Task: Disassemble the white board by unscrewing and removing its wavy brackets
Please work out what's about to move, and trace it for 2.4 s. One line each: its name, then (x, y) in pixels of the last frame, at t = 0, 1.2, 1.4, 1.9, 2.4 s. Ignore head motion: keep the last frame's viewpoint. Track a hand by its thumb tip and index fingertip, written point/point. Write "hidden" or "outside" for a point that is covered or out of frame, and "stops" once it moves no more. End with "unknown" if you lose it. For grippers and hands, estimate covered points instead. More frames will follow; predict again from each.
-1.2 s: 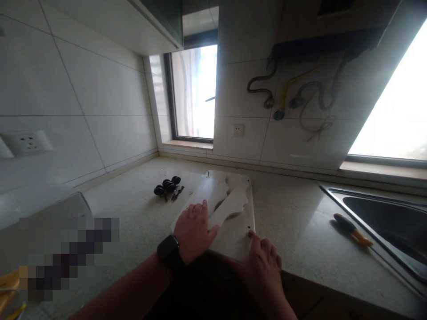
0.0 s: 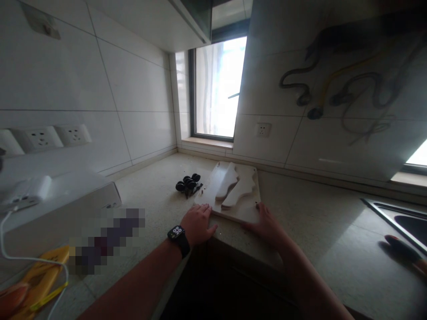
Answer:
white board: (231, 192) (211, 187) stops
left hand: (217, 227)/(213, 208) (201, 210)/(195, 207) (198, 210)/(193, 203) (229, 239)/(237, 222) outside
right hand: (245, 223)/(257, 205) (224, 214)/(233, 194) (221, 212)/(232, 192) (233, 249)/(229, 224) (311, 319)/(268, 283)

